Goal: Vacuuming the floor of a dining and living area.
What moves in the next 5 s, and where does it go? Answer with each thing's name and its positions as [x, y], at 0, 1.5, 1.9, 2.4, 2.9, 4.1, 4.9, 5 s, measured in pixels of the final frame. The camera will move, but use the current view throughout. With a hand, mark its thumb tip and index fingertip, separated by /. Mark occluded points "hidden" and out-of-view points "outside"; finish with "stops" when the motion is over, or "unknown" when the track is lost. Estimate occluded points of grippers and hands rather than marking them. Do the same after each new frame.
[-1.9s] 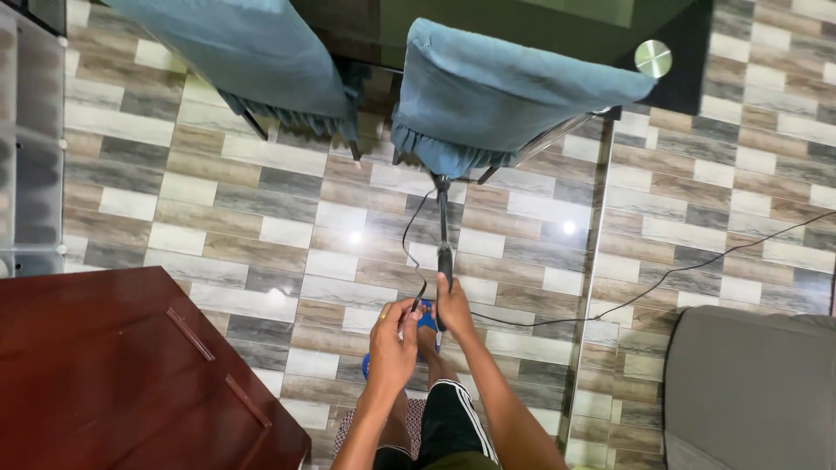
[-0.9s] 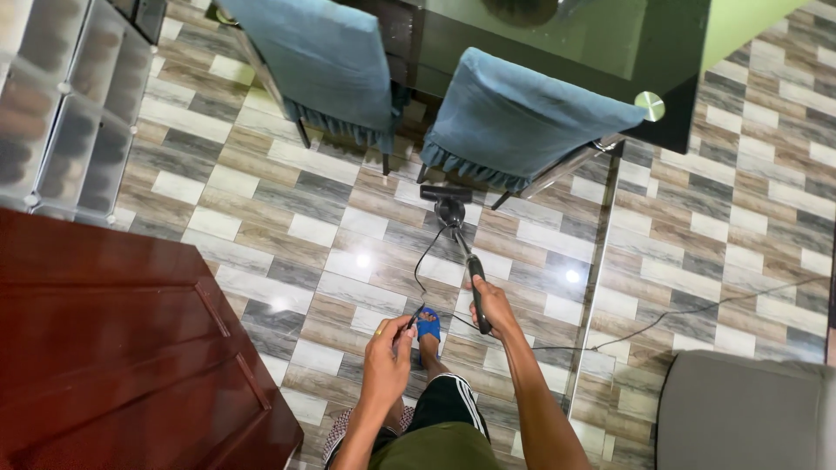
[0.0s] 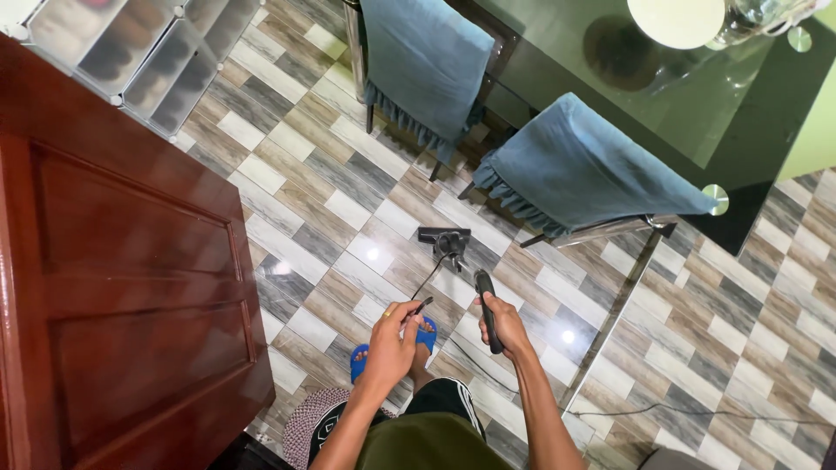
black stick vacuum cleaner: [457, 258] [369, 157] [345, 165] [370, 138] [374, 136] [364, 139] [294, 132] [289, 112]
black power cord: [418, 308] [288, 212] [268, 195] [289, 195] [314, 197] [266, 188] [223, 129] [220, 102]
left hand: [417, 317]/[420, 304] [285, 219]/[291, 209] [264, 200]/[270, 191] [287, 203]/[289, 196] [314, 199]/[314, 195] [266, 196]/[268, 188] [222, 136]/[224, 127] [218, 109]/[221, 100]
right hand: [488, 292]/[475, 303] [384, 198]/[381, 214] [359, 201]/[352, 216] [365, 179]/[361, 199] [356, 175]/[356, 188] [379, 168]/[372, 190] [321, 138]/[325, 162] [314, 118]/[320, 142]

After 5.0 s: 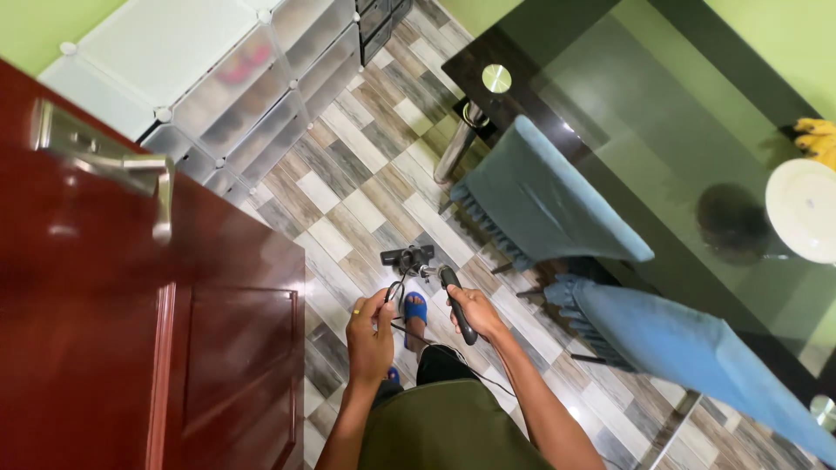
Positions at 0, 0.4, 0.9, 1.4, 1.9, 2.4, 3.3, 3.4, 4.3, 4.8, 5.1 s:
black stick vacuum cleaner: [425, 270] [415, 188] [386, 103] [383, 32] outside outside outside outside outside outside outside
black power cord: [389, 294] [376, 200] [273, 47] outside outside outside outside outside outside stops
left hand: [388, 303]/[389, 291] [380, 209]/[379, 197] [277, 53]/[274, 44] outside outside outside outside outside outside outside outside
right hand: [451, 285]/[450, 305] [434, 206]/[433, 226] [406, 118]/[405, 139] [389, 52]/[389, 73] outside/[393, 9] outside outside outside outside outside outside/[435, 8]

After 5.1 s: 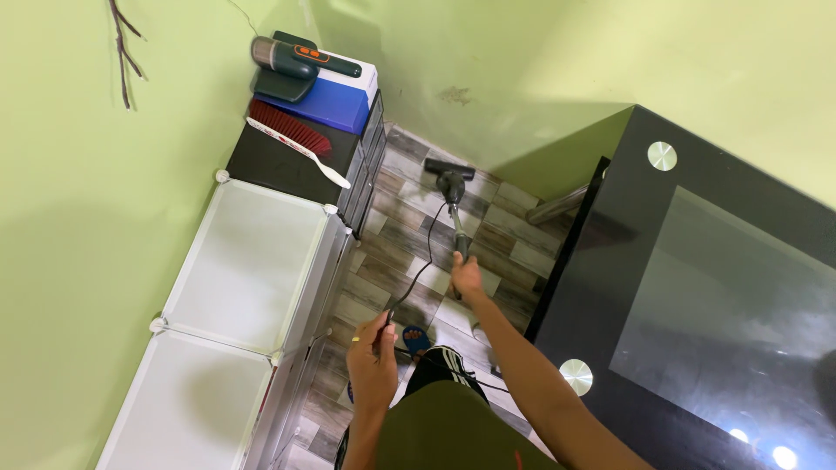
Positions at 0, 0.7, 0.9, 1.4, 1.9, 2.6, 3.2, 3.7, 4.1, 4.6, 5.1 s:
black stick vacuum cleaner: [455, 213] [450, 226] [460, 211] [465, 249] [459, 277] [496, 244] [471, 280] [527, 256] [545, 256] [516, 256] [466, 301]
black power cord: [388, 317] [399, 311] [409, 314] [405, 310] [401, 316] [406, 312] [402, 302] [424, 287] [447, 276] [424, 289] [397, 302]
left hand: [390, 328]/[390, 315] [400, 319]/[399, 305] [410, 321]/[410, 309] [404, 318]/[408, 307] [398, 325]/[404, 314] [401, 324]/[408, 315] [399, 309]/[405, 299] [424, 291]/[430, 283] [447, 278]/[451, 271] [429, 292]/[432, 283] [398, 310]/[401, 304]
right hand: [454, 250]/[462, 262] [448, 255]/[448, 267] [455, 242]/[462, 254] [481, 289]/[493, 301] [449, 326]/[451, 337] [489, 291]/[500, 303] [444, 325]/[438, 333] [506, 281]/[510, 298] [525, 264]/[529, 280] [503, 292]/[496, 302] [476, 348]/[473, 360]

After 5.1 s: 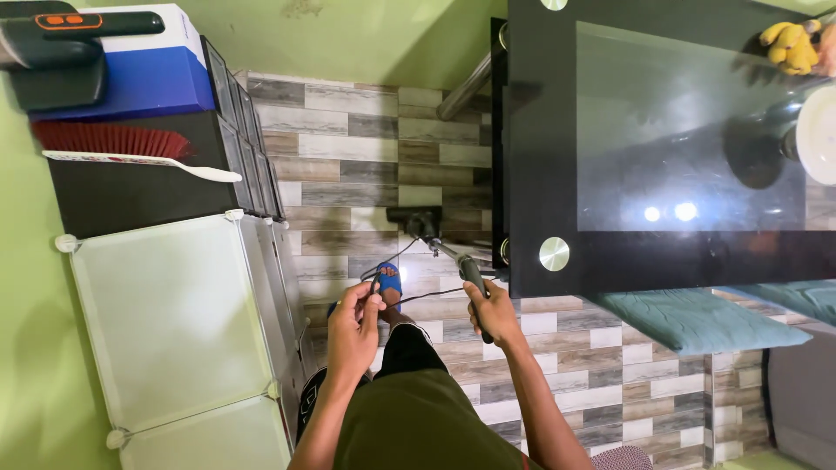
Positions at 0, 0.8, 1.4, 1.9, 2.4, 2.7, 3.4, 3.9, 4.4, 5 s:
black stick vacuum cleaner: [435, 243] [418, 155] [410, 223] [403, 215] [351, 138] [326, 117] [395, 265] [417, 300] [348, 219] [321, 189]
black power cord: [372, 287] [374, 303] [375, 297] [338, 285] [338, 246] [357, 243] [389, 361] [377, 403] [381, 374] [359, 377]
left hand: [378, 296]/[377, 286] [378, 311]/[376, 299] [381, 308]/[381, 301] [345, 293]/[347, 279] [344, 254]/[342, 241] [368, 238]/[364, 229] [398, 371]/[393, 358] [385, 412]/[381, 395] [389, 378]/[386, 364] [367, 376]/[363, 368]
right hand: [466, 283]/[468, 294] [436, 196]/[440, 206] [436, 261]/[438, 270] [453, 252]/[455, 242] [398, 155]/[408, 158] [372, 137]/[384, 141] [432, 288]/[437, 295] [460, 313]/[465, 313] [387, 236]/[396, 240] [348, 217]/[360, 220]

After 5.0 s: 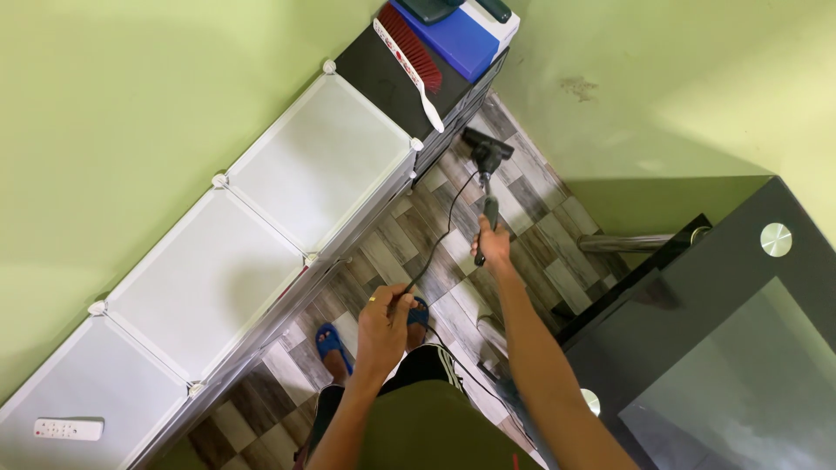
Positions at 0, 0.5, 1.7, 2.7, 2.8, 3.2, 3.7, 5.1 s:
black stick vacuum cleaner: [486, 181] [428, 236] [442, 196] [397, 282] [377, 299] [388, 291] [432, 295] [548, 269]
black power cord: [402, 291] [343, 318] [345, 284] [319, 322] [308, 324] [294, 335] [310, 358] [449, 310]
left hand: [408, 295]/[409, 290] [343, 325]/[348, 319] [343, 292]/[348, 289] [316, 331]/[323, 327] [305, 333]/[313, 330] [289, 346]/[297, 342] [306, 369]/[313, 365] [452, 319]/[454, 316]
right hand: [481, 215]/[483, 225] [425, 280]/[426, 286] [409, 230]/[410, 239] [376, 322]/[376, 333] [359, 332]/[360, 343] [361, 319]/[367, 328] [414, 341]/[420, 353] [533, 289]/[531, 303]

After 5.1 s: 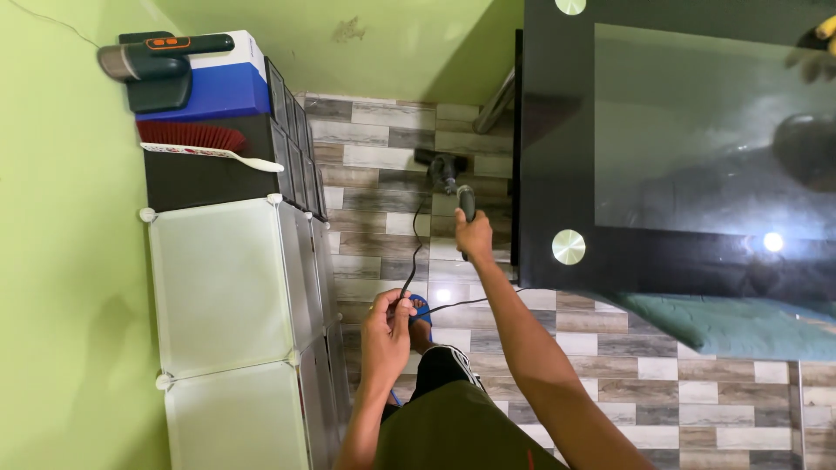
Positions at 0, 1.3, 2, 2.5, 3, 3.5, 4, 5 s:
black stick vacuum cleaner: [451, 184] [444, 317] [458, 260] [462, 160] [455, 182] [448, 313] [450, 316] [444, 137]
black power cord: [400, 296] [396, 404] [395, 375] [411, 293] [409, 308] [398, 378] [403, 385] [437, 273]
left hand: [407, 300]/[409, 296] [402, 412]/[404, 400] [400, 384]/[402, 373] [417, 299]/[417, 292] [413, 314]/[415, 306] [401, 388]/[405, 377] [408, 396]/[410, 383] [442, 283]/[443, 275]
right hand: [456, 209]/[467, 218] [460, 350]/[464, 359] [468, 285]/[473, 293] [468, 188]/[472, 199] [458, 220]/[461, 233] [464, 343]/[467, 361] [464, 354]/[469, 356] [447, 173]/[457, 185]

